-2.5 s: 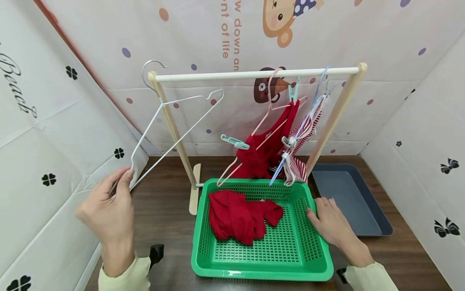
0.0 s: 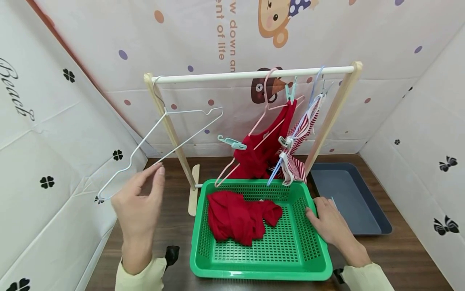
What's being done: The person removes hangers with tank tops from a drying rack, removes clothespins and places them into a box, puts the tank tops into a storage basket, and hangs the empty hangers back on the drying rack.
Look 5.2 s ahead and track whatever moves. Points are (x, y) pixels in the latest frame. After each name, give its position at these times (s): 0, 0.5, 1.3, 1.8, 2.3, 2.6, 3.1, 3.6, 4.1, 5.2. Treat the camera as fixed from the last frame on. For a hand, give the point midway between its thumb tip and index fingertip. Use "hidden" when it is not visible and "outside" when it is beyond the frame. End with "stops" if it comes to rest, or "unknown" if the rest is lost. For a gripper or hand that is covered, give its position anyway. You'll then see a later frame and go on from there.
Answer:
pink wire hanger: (262, 129) (262, 129) (262, 129) (262, 129) (262, 128) (262, 129) (262, 128) (261, 127) (258, 127) (241, 129)
red tank top: (260, 152) (260, 152) (260, 152) (260, 152) (260, 152) (260, 153) (260, 153) (258, 152) (256, 152) (245, 153)
mint green clothespin: (291, 92) (291, 92) (291, 92) (291, 92) (290, 92) (290, 92) (292, 94) (293, 96) (291, 98) (275, 99)
left hand: (158, 166) (182, 168) (216, 167) (231, 167) (236, 166) (238, 167) (235, 162) (229, 160) (223, 158) (202, 164)

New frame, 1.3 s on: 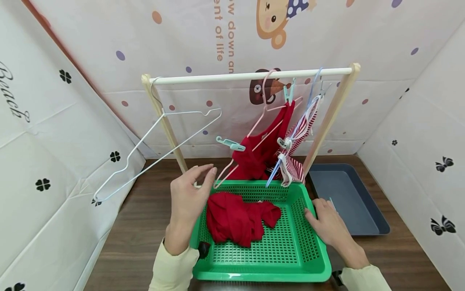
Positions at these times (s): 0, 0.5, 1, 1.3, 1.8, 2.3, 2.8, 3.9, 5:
pink wire hanger: (260, 129) (260, 129) (261, 129) (260, 130) (261, 129) (260, 128) (257, 128) (239, 130) (227, 133)
red tank top: (259, 154) (259, 154) (259, 153) (259, 154) (259, 154) (257, 153) (254, 153) (244, 154) (237, 155)
mint green clothespin: (288, 94) (288, 94) (289, 93) (288, 93) (290, 95) (292, 97) (289, 99) (274, 100) (271, 99)
left hand: (215, 169) (230, 168) (235, 167) (236, 168) (233, 163) (227, 162) (222, 160) (200, 166) (184, 171)

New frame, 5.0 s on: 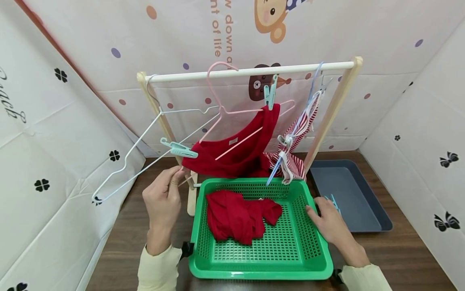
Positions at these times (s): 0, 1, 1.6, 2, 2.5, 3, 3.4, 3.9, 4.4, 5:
pink wire hanger: (226, 131) (208, 160) (206, 169) (208, 179) (216, 189) (220, 191) (231, 192) (239, 191) (247, 188) (252, 183)
red tank top: (236, 154) (224, 172) (220, 177) (222, 182) (227, 183) (231, 184) (237, 184) (240, 182) (243, 181) (245, 181)
mint green clothespin: (270, 95) (249, 132) (248, 146) (249, 159) (258, 171) (265, 176) (274, 180) (283, 181) (289, 180) (293, 180)
left hand: (182, 170) (166, 196) (162, 201) (162, 209) (168, 217) (178, 216) (185, 214) (193, 212) (199, 206) (203, 195)

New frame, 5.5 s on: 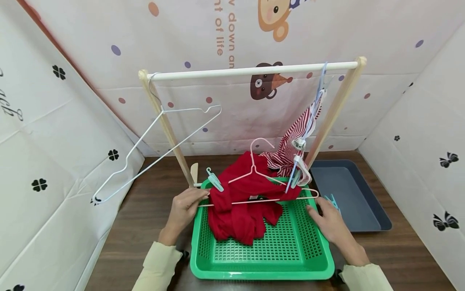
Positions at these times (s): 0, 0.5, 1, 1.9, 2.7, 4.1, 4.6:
pink wire hanger: (254, 184) (254, 185) (251, 189) (255, 196) (255, 194) stops
mint green clothespin: (296, 179) (296, 181) (294, 186) stops
left hand: (208, 197) (206, 198) (202, 199) (203, 207) (204, 201) stops
right hand: (311, 206) (312, 206) (311, 206) (311, 206) (313, 206) (307, 191) (299, 191)

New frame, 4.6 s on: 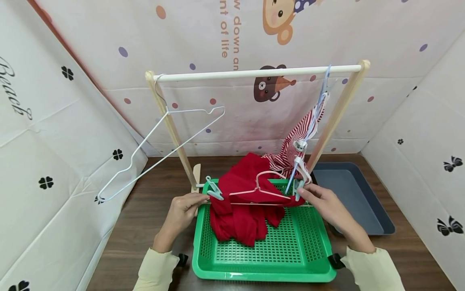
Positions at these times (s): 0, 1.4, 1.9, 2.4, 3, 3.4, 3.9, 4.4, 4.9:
mint green clothespin: (299, 190) (302, 191) (303, 191) (308, 187) (313, 184) (329, 175) (339, 176) (346, 189) (349, 206)
right hand: (302, 193) (304, 190) (307, 191) (311, 186) (314, 184) (330, 177) (342, 178) (352, 193) (358, 216)

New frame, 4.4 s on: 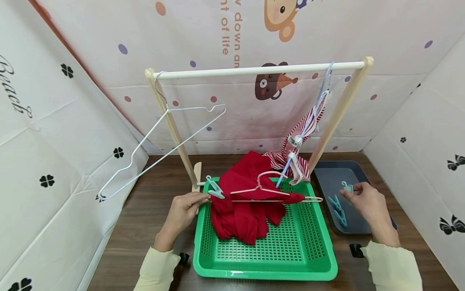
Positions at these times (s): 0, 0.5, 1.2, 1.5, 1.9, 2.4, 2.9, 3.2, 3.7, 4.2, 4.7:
mint green clothespin: (348, 188) (351, 205) (349, 211) (349, 212) (348, 213) (353, 218) stops
right hand: (354, 191) (359, 215) (357, 220) (357, 221) (357, 221) (359, 200) (339, 185) (324, 188) (303, 197) (278, 204) (256, 209)

